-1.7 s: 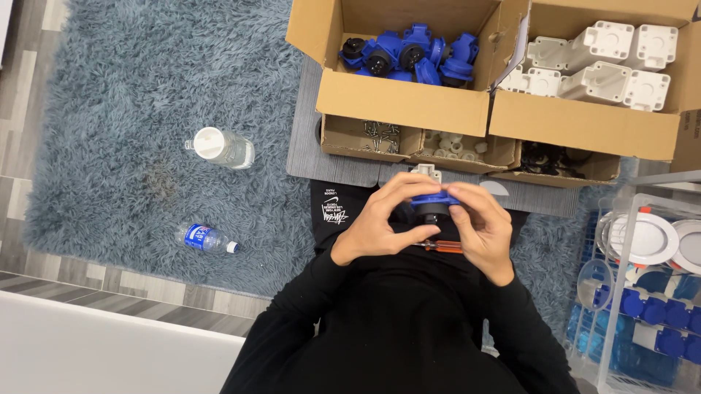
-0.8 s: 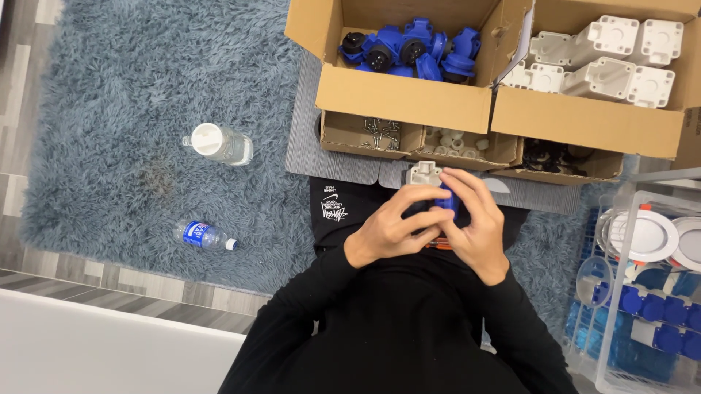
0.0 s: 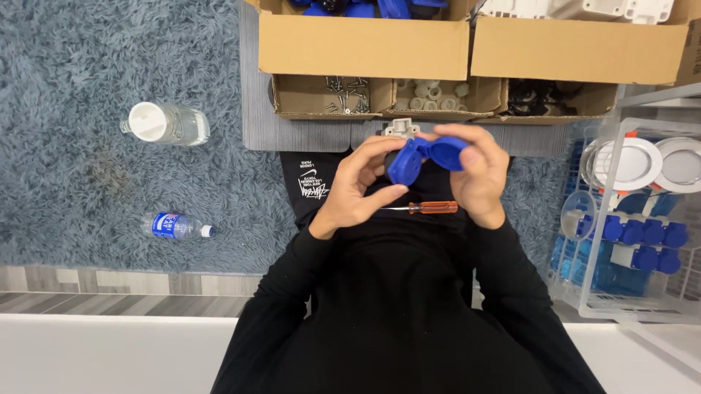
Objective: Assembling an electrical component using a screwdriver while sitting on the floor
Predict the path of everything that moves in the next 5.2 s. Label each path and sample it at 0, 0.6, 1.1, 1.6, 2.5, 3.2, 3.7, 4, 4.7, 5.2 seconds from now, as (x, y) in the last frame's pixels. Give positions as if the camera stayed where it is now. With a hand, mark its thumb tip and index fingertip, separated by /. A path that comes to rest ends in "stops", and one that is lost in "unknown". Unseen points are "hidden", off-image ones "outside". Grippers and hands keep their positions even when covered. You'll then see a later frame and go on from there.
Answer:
blue socket with hinged lid: (410, 162) (418, 166) (418, 178) (421, 179) (416, 178) (414, 169) (416, 164) (411, 162) (414, 168) (420, 163)
left hand: (406, 187)/(404, 142) (413, 191)/(414, 146) (402, 197)/(417, 150) (405, 182)/(417, 148) (407, 180)/(420, 143) (426, 190)/(421, 152) (417, 186)/(417, 153) (419, 191)/(412, 139) (417, 183)/(423, 159) (411, 191)/(420, 145)
right hand: (462, 148)/(435, 127) (413, 191)/(437, 133) (403, 199)/(433, 155) (408, 202)/(434, 160) (398, 192)/(426, 159) (437, 167)/(434, 138) (444, 170)/(432, 138) (436, 170)/(435, 146) (416, 180)/(423, 136) (414, 183)/(441, 140)

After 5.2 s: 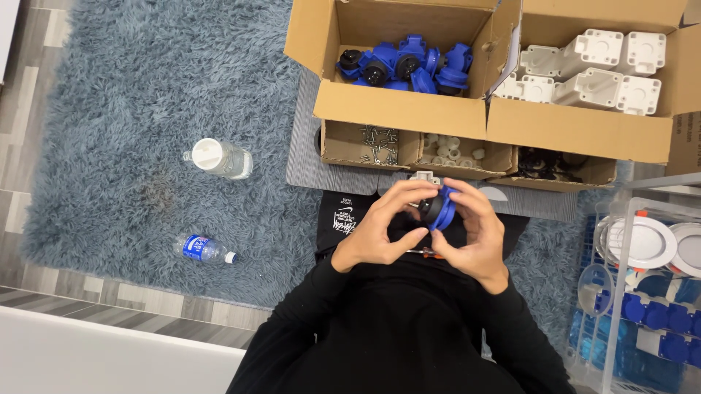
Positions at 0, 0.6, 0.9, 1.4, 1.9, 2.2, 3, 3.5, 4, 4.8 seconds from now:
blue socket with hinged lid: (436, 209) (426, 212) (426, 217) (427, 231) (434, 219) (431, 216) (403, 106) (345, 76) stops
white plastic socket housing: (425, 177) (425, 177) (425, 177) (425, 177) (425, 177) (425, 177) (425, 177) (421, 190) (414, 213) (415, 210)
left hand: (427, 230)/(436, 192) (437, 240)/(434, 190) (428, 229)/(431, 194) (409, 231)/(429, 217) (429, 236)/(439, 201) (431, 239)/(433, 197) (395, 124)/(410, 89) (358, 117)/(351, 86) (410, 230)/(407, 179) (422, 235)/(415, 179)
right hand: (429, 227)/(454, 192) (420, 229)/(438, 190) (422, 236)/(437, 195) (467, 241)/(448, 209) (420, 231)/(443, 197) (416, 239)/(443, 194) (441, 216)/(447, 192) (417, 207)/(419, 200) (425, 235)/(429, 232) (428, 230)/(438, 188)

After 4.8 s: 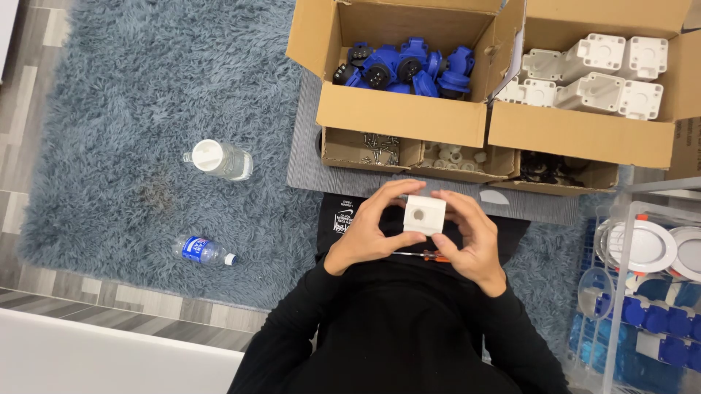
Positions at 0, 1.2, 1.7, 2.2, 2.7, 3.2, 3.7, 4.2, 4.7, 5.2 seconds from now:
white plastic socket housing: (424, 216) (439, 201) (445, 203) (439, 201) (443, 198) (454, 199) (453, 199) (444, 209) (525, 184) (571, 87)
left hand: (427, 239)/(420, 183) (421, 235)/(415, 181) (428, 237)/(420, 181) (435, 231)/(425, 177) (437, 236)/(430, 175) (430, 233)/(428, 174) (429, 235)/(425, 176) (444, 245)/(437, 186) (455, 245)/(453, 204) (463, 279)/(466, 257)
right hand: (432, 234)/(443, 191) (434, 226)/(454, 199) (440, 236)/(457, 205) (472, 211)/(449, 186) (450, 220)/(463, 183) (433, 226)/(481, 197) (434, 224)/(476, 197) (434, 234)/(462, 205) (521, 205)/(543, 172) (556, 98)/(590, 107)

